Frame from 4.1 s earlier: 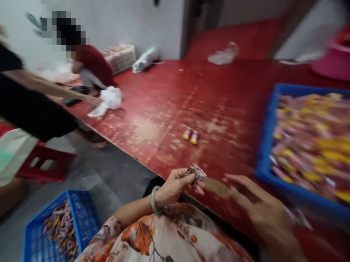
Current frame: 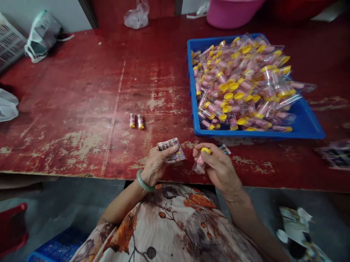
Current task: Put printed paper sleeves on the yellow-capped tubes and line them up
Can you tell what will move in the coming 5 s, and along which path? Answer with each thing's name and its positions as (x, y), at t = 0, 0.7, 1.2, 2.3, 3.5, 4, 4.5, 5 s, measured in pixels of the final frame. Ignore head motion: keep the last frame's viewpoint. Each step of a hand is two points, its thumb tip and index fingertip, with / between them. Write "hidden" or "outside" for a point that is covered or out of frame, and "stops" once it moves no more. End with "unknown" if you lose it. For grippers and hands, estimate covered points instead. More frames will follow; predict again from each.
small stack of printed sleeves: (171, 150) (167, 153) (167, 154) (170, 159) (171, 166) (171, 168) (170, 167) (161, 165)
yellow-capped pink tube: (202, 159) (199, 170) (196, 164) (187, 163) (188, 157) (188, 158) (187, 157) (180, 154)
printed paper sleeve: hidden hidden (177, 153) (175, 148) (186, 152) (187, 153) (186, 153) (179, 151)
left hand: (180, 146)/(176, 145) (176, 146)/(171, 148) (175, 144)/(171, 149) (179, 152)/(181, 151) (185, 160)/(190, 163) (185, 161)/(188, 164) (183, 163)/(185, 165) (172, 158)/(174, 162)
right hand: (200, 153)/(197, 148) (196, 170)/(202, 167) (189, 168)/(201, 166) (183, 174)/(189, 164) (192, 172)/(192, 172) (191, 173)/(191, 173) (189, 171)/(189, 173) (179, 167)/(178, 169)

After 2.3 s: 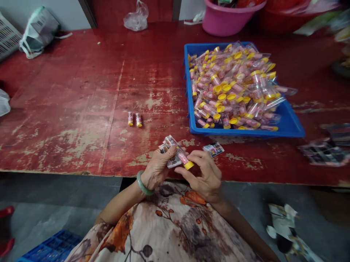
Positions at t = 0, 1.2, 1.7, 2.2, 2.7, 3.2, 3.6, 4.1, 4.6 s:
small stack of printed sleeves: (169, 154) (170, 160) (170, 161) (169, 161) (160, 159) (149, 154) (137, 142) (124, 129) (115, 121)
yellow-capped pink tube: (184, 159) (182, 154) (182, 155) (180, 155) (171, 151) (157, 145) (143, 132) (141, 121) (129, 120)
sleeved yellow-capped tube: (130, 119) (130, 119) (130, 119) (130, 119) (130, 119) (130, 119) (130, 119) (131, 121) (119, 120)
sleeved yellow-capped tube: (139, 120) (139, 120) (139, 120) (139, 120) (139, 120) (139, 120) (139, 120) (139, 120) (124, 121)
printed paper sleeve: (173, 145) (181, 149) (181, 150) (179, 150) (171, 149) (157, 143) (143, 130) (141, 120) (129, 119)
left hand: (177, 146)/(179, 147) (184, 153)/(188, 156) (184, 154)/(186, 158) (182, 155)/(183, 159) (171, 152)/(173, 157) (155, 145)/(160, 148) (141, 133)/(146, 136) (128, 118)/(132, 119) (117, 118)/(121, 117)
right hand: (181, 167)/(186, 158) (189, 166)/(190, 165) (189, 166)/(189, 165) (187, 165)/(187, 166) (177, 162)/(177, 163) (166, 155)/(165, 155) (153, 137)/(150, 139) (146, 125)/(144, 129) (132, 127)/(131, 129)

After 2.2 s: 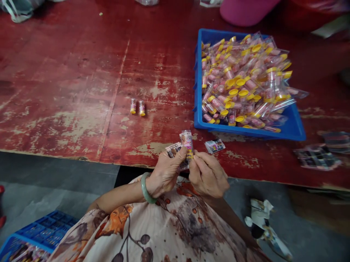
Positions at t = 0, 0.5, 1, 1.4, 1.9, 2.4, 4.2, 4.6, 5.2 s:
small stack of printed sleeves: (174, 152) (165, 150) (153, 144) (141, 130) (126, 116) (116, 106) hidden (140, 140) (146, 132)
yellow-capped pink tube: (188, 146) (178, 142) (164, 135) (149, 120) (144, 109) (130, 107) stops
yellow-capped pink tube: hidden hidden hidden hidden hidden hidden hidden (192, 138) (161, 137)
sleeved yellow-capped tube: (133, 106) (133, 106) (133, 106) (133, 106) (133, 108) (120, 106) stops
sleeved yellow-capped tube: (142, 108) (142, 108) (142, 108) (142, 108) (142, 108) (125, 107) stops
printed paper sleeve: (187, 142) (177, 140) (164, 133) (148, 117) (144, 108) (131, 106) stops
left hand: (191, 147)/(189, 151) (178, 143)/(178, 149) (162, 135)/(166, 139) (147, 121)/(150, 125) (130, 104)/(135, 106) (119, 104)/(123, 103) unknown
right hand: (192, 157)/(192, 159) (181, 154)/(181, 155) (171, 146)/(170, 146) (158, 126)/(155, 128) (149, 114)/(147, 119) (133, 115)/(132, 117) unknown

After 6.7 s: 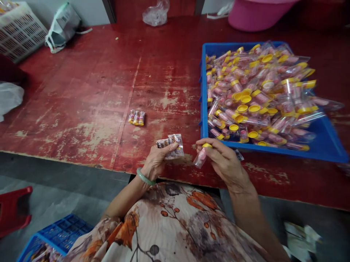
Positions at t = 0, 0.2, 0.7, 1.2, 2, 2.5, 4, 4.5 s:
small stack of printed sleeves: (166, 146) (165, 146) (161, 148) (162, 147) (168, 155) (166, 155) (154, 150) (152, 152)
yellow-capped pink tube: (202, 155) (199, 158) (192, 158) (185, 158) (184, 152) (181, 152) (166, 145) (165, 146)
printed paper sleeve: (177, 143) (176, 142) (169, 144) (172, 144) (182, 148) (178, 148) (164, 142) (163, 144)
left hand: (180, 144)/(176, 143) (179, 142)/(175, 142) (173, 141)/(171, 141) (173, 141)/(171, 143) (183, 156)/(182, 154) (181, 154)/(181, 151) (165, 148)/(166, 148) (165, 151)/(166, 149)
right hand: (202, 147)/(197, 143) (201, 157)/(201, 153) (189, 162)/(197, 156) (181, 160)/(189, 158) (182, 160)/(191, 160) (190, 161)/(186, 158) (172, 153)/(170, 137) (172, 155)/(168, 149)

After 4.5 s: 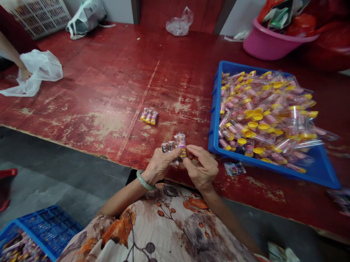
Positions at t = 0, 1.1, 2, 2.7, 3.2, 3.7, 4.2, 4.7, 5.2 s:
small stack of printed sleeves: (169, 149) (165, 146) (152, 147) (151, 140) (142, 126) (164, 125) (174, 131) (174, 135) (175, 136)
yellow-capped pink tube: (182, 146) (177, 143) (160, 117) (160, 117) (163, 116) (179, 127) (191, 132) (192, 135) (192, 136)
yellow-capped pink tube: hidden hidden hidden (205, 126) (197, 133) (189, 140) (211, 154) (211, 159) (210, 160)
printed paper sleeve: (181, 143) (176, 141) (160, 116) (160, 116) (164, 114) (181, 123) (192, 129) (192, 132) (192, 133)
left hand: (184, 149)/(182, 149) (178, 146)/(175, 146) (159, 146)/(160, 144) (159, 143)/(158, 141) (153, 124)/(150, 129) (178, 128)/(171, 126) (191, 131)/(181, 138) (192, 136)/(180, 144) (193, 137)/(181, 144)
right hand: (187, 155)/(185, 149) (174, 155)/(178, 133) (196, 125)/(195, 118) (196, 126)/(199, 123) (159, 122)/(159, 109) (180, 135)/(182, 123) (196, 146)/(198, 140) (199, 146)/(198, 144) (200, 146)/(198, 146)

